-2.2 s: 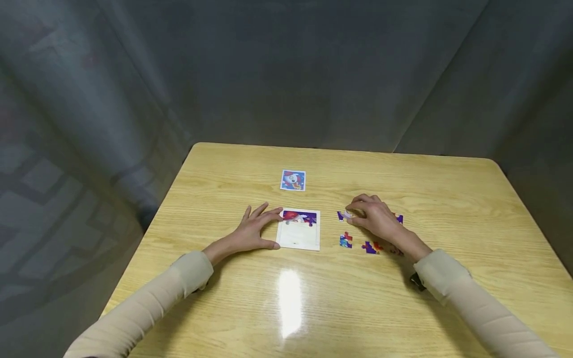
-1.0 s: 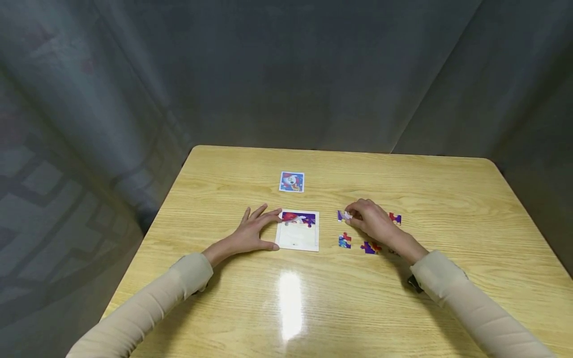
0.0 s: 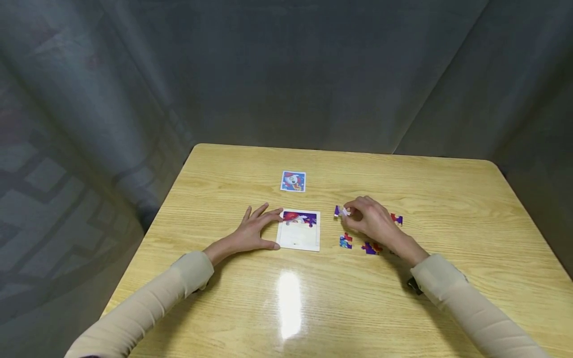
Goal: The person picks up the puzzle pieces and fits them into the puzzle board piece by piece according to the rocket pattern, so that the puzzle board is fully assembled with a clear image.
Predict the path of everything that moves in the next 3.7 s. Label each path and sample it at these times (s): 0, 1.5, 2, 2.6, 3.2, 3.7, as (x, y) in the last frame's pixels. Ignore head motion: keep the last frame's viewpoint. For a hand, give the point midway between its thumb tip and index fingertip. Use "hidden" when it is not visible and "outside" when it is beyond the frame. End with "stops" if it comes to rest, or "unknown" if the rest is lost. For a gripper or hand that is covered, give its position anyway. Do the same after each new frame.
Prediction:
purple and white side-edge puzzle piece: (342, 211) (296, 222) (288, 225) stops
right hand: (348, 215) (301, 226) (291, 228) stops

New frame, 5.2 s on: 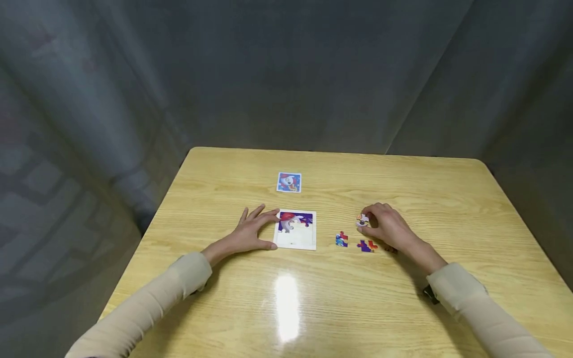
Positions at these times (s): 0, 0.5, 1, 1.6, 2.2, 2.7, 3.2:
white and orange rocket-window puzzle piece: (363, 220) (361, 217) (361, 217) (362, 219) (350, 215) (332, 221) (319, 224)
right hand: (366, 223) (365, 219) (365, 220) (364, 222) (354, 218) (334, 224) (320, 227)

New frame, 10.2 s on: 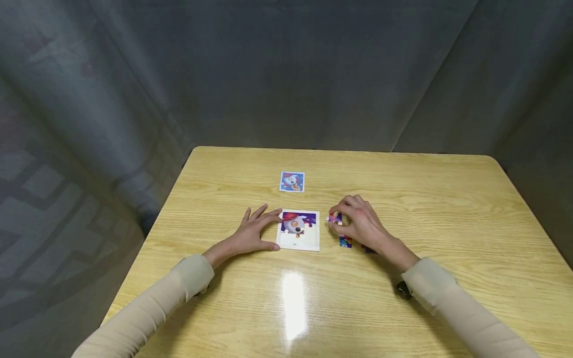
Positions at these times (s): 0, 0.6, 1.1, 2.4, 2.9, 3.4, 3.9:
red and purple edge puzzle piece: (335, 218) (318, 224) (312, 226) stops
right hand: (334, 222) (316, 227) (309, 230) (309, 228) (313, 232) stops

